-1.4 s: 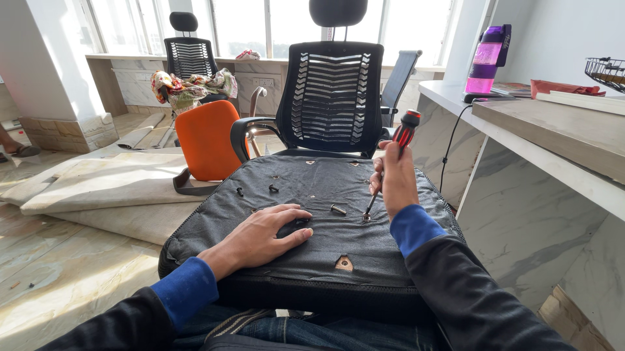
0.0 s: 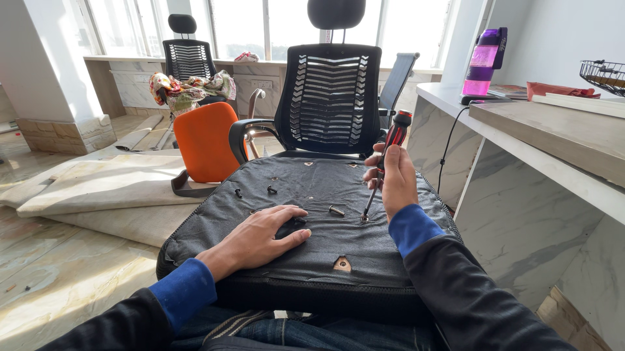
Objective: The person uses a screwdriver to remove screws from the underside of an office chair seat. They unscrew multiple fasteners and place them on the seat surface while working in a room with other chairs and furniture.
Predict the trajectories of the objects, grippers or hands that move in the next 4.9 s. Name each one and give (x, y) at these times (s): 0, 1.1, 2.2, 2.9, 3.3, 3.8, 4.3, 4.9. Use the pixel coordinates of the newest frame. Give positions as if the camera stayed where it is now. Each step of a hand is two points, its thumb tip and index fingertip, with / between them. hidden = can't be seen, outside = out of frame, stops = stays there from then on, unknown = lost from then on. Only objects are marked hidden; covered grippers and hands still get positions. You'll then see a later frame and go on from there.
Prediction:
right hand: (395, 146)/(378, 150) (377, 151)/(375, 155) (395, 149)/(377, 152) (384, 147)/(375, 153) (381, 148)/(374, 153) (388, 149)/(378, 153) (394, 148)/(377, 152) (383, 151)/(375, 154)

